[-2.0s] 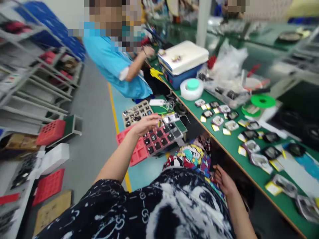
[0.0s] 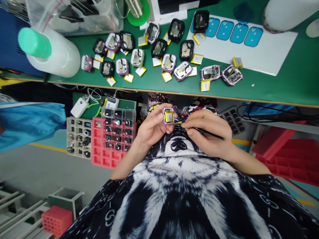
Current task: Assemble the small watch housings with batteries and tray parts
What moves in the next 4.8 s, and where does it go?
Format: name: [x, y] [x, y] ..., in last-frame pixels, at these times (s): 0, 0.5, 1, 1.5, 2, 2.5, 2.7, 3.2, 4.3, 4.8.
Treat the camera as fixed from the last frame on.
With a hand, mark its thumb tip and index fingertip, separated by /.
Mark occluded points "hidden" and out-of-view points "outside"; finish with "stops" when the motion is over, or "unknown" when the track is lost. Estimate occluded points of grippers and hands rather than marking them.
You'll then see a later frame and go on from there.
purple watch housing with yellow-edged battery: [169, 116] [168, 111] [170, 109] [172, 110] [171, 114] [174, 121] [175, 123] [176, 121] [175, 120] [172, 121]
black metal tweezers: [202, 131] [194, 134] [191, 130] [190, 126] [211, 127] [212, 122] [197, 124] [192, 135] [214, 127] [203, 130]
left hand: [164, 114]/[170, 107] [164, 109]/[169, 103] [165, 104]/[172, 99] [166, 105]/[172, 106] [167, 109]/[176, 106] [170, 116]/[180, 110] [171, 118]/[182, 112] [180, 124]/[182, 113] [180, 121]/[179, 110] [177, 124]/[179, 112]
right hand: [188, 130]/[182, 128] [184, 134]/[178, 130] [184, 131]/[178, 128] [185, 126]/[179, 122] [197, 124]/[194, 121] [206, 123]/[197, 119] [185, 125]/[186, 112] [182, 130]/[182, 127] [215, 123]/[198, 120] [191, 128]/[186, 128]

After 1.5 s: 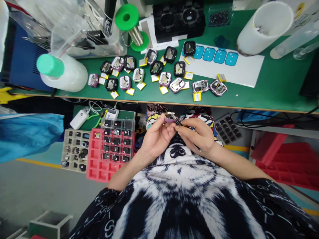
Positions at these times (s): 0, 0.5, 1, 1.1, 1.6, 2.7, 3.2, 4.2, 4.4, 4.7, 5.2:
purple watch housing with yellow-edged battery: [169, 118] [168, 122] [171, 128] [172, 129] [173, 128] [172, 127] [170, 128] [171, 130] [171, 130] [171, 129] [175, 135]
black metal tweezers: [185, 131] [203, 131] [204, 127] [192, 130] [188, 140] [205, 131] [197, 135] [196, 135] [196, 136] [197, 132] [199, 129]
left hand: [164, 114]/[169, 115] [165, 117]/[172, 114] [167, 124]/[176, 118] [168, 125]/[177, 119] [177, 131]/[178, 120] [177, 128]/[176, 118] [174, 131]/[176, 120] [174, 133]/[178, 124] [174, 133]/[178, 123] [175, 133]/[178, 123] [178, 138]/[184, 130]
right hand: [181, 132]/[175, 129] [191, 130]/[188, 126] [198, 128]/[190, 125] [181, 131]/[181, 119] [179, 136]/[179, 133] [206, 128]/[192, 125] [186, 134]/[182, 133] [186, 135]/[182, 135] [187, 135]/[182, 135] [187, 133]/[185, 131] [188, 130]/[186, 131]

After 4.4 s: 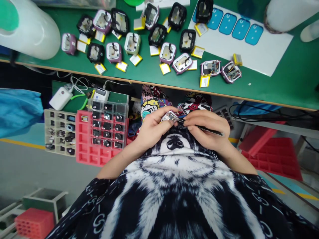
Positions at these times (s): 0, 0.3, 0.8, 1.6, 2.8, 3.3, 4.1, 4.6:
purple watch housing with yellow-edged battery: [170, 118] [170, 118] [174, 124] [175, 127] [176, 127] [177, 130] [174, 118] [173, 117]
black metal tweezers: [200, 127] [202, 124] [204, 120] [204, 116] [204, 116] [202, 111] [197, 128] [193, 134]
left hand: [174, 122]/[178, 111] [175, 122]/[179, 112] [177, 128]/[185, 120] [177, 130]/[186, 121] [176, 131]/[187, 122] [177, 133]/[187, 125] [181, 123]/[181, 112] [179, 121]/[182, 111]
right hand: [189, 126]/[184, 126] [190, 123]/[187, 121] [191, 120]/[188, 121] [191, 117]/[189, 121] [190, 118]/[188, 121] [190, 116]/[189, 120] [186, 128]/[181, 124] [182, 132]/[177, 127]

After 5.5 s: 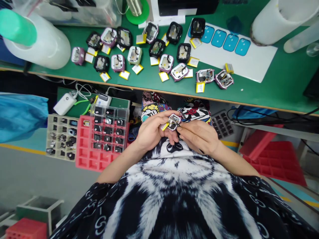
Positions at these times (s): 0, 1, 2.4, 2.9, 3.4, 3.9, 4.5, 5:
black metal tweezers: [192, 139] [201, 139] [196, 129] [196, 126] [195, 118] [192, 114] [194, 121] [191, 121]
left hand: [170, 120]/[180, 115] [175, 118]/[186, 112] [173, 121]/[178, 112] stops
right hand: [182, 138]/[177, 133] [188, 130]/[184, 130] [187, 127]/[182, 125] [186, 124]/[182, 122] [186, 116]/[182, 116] [190, 110]/[185, 114] [185, 118]/[183, 119] [188, 120]/[186, 122]

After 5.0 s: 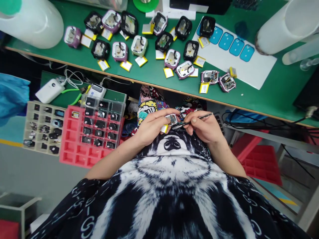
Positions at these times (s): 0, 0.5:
black metal tweezers: [193, 121] [300, 102]
right hand: [191, 119]/[187, 121] [296, 101]/[294, 88]

